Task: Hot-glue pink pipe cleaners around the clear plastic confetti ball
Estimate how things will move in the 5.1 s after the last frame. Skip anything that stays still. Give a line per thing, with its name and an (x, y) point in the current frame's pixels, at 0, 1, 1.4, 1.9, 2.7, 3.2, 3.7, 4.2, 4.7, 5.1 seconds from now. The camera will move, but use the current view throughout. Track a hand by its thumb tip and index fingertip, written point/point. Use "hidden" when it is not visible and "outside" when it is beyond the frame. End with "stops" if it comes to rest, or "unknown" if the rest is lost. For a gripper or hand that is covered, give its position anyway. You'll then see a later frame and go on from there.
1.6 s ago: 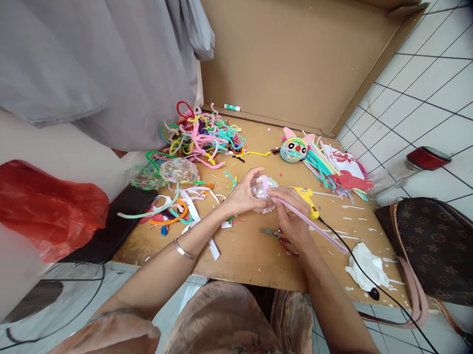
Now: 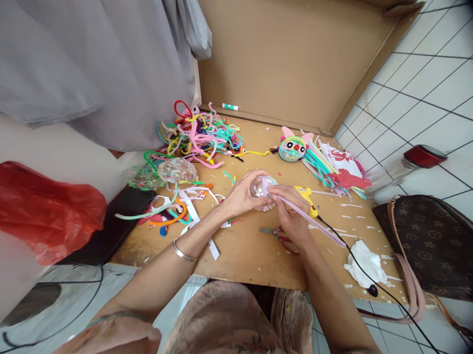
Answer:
pink pipe cleaner: (303, 214) (305, 213) (305, 211) (290, 191) (281, 180) (289, 176) stops
yellow hot glue gun: (307, 197) (307, 197) (307, 197) (303, 194) (299, 192) (315, 180) (303, 183) stops
left hand: (273, 201)/(268, 177) (270, 213)/(271, 180) (269, 210)/(270, 181) (270, 207)/(267, 181) (269, 204)/(263, 178) stops
right hand: (275, 197)/(267, 194) (276, 196)/(269, 194) (277, 193)/(272, 188) (286, 189)/(282, 183) (294, 196)/(308, 198) (309, 185)/(319, 185) (297, 186)/(306, 190) (301, 187)/(311, 192) (300, 187)/(312, 194) (300, 188)/(313, 195)

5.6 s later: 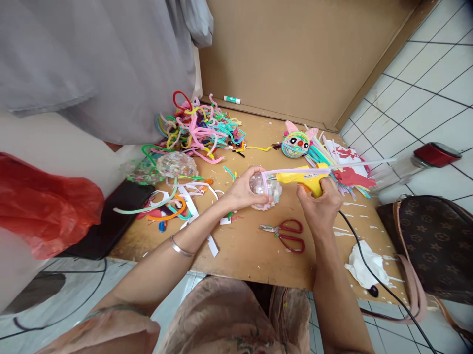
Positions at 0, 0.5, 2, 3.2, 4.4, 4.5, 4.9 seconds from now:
yellow hot glue gun: (307, 178) (307, 179) (309, 176) (308, 176) (308, 179) (310, 183) (304, 188)
right hand: (303, 186)/(316, 194) (304, 187)/(316, 195) (305, 187)/(313, 192) (305, 187)/(311, 192) (300, 183)/(313, 184) stops

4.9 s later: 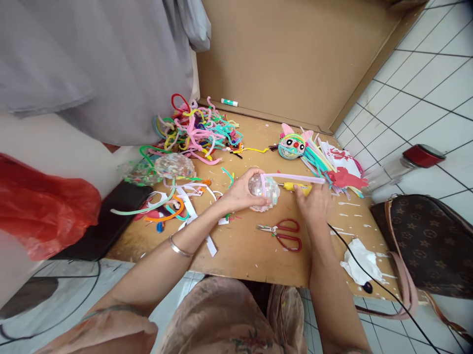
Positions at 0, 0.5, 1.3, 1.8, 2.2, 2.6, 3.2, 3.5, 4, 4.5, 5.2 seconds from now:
pink pipe cleaner: (290, 177) (297, 199) (301, 203) (299, 204) (297, 204) (297, 203) (296, 204) (295, 203) stops
right hand: (295, 187)/(308, 187) (286, 191)/(276, 184) (280, 194)/(274, 193) (276, 196)/(271, 195) stops

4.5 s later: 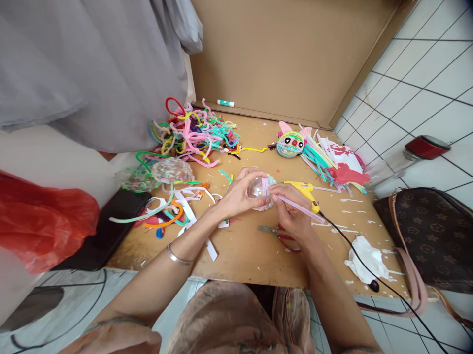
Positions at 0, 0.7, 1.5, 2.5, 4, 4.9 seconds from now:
pink pipe cleaner: (294, 206) (293, 206) (279, 204) (257, 169) (277, 178) (277, 174)
yellow hot glue gun: (305, 190) (305, 190) (305, 190) (301, 188) (306, 176) (305, 177)
left hand: (268, 200)/(268, 178) (270, 209)/(268, 178) (263, 206)/(266, 175) (264, 199)/(259, 171) (267, 207)/(264, 174) (267, 206)/(265, 174)
right hand: (275, 197)/(268, 197) (275, 197)/(268, 197) (273, 196)/(269, 190) (300, 193)/(309, 196) (304, 185)/(310, 187) (304, 186)/(312, 191)

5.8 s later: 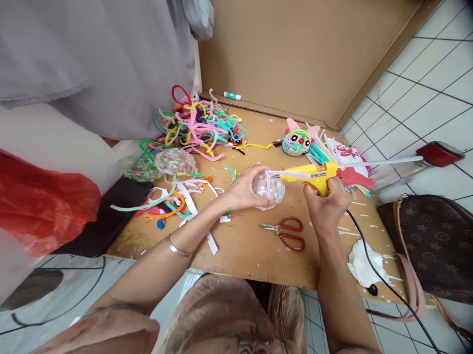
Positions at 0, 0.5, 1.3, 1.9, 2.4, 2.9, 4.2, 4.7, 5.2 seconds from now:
pink pipe cleaner: (283, 174) (283, 174) (279, 171) (295, 181) (292, 197) (289, 200) (284, 203) stops
yellow hot glue gun: (314, 176) (314, 176) (304, 187) (311, 191) stops
right hand: (311, 187)/(318, 191) (309, 186)/(318, 191) (301, 188)/(315, 190) (291, 180)/(282, 177) (282, 192)/(274, 189) (279, 193)/(270, 191) stops

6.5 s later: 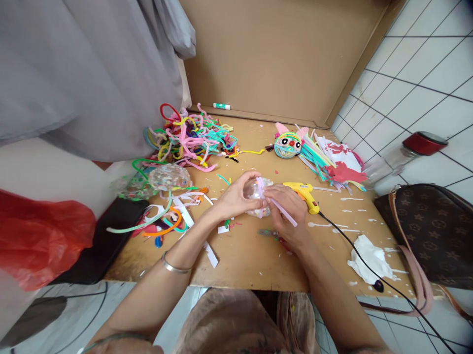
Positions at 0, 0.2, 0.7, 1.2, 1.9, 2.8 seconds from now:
clear plastic confetti ball: (258, 196) (258, 196) (258, 196) (259, 196) (259, 195) (255, 187)
pink pipe cleaner: (279, 206) (279, 206) (279, 207) (281, 206) (273, 190) (252, 164)
left hand: (268, 204)/(261, 178) (267, 204)/(261, 178) (268, 204)/(262, 181) (265, 221)/(262, 180) (265, 211)/(263, 179) (262, 195)/(249, 169)
right hand: (271, 201)/(261, 198) (271, 201)/(261, 198) (271, 201)/(261, 198) (270, 201)/(261, 198) (271, 196)/(266, 187) (296, 194)/(307, 196)

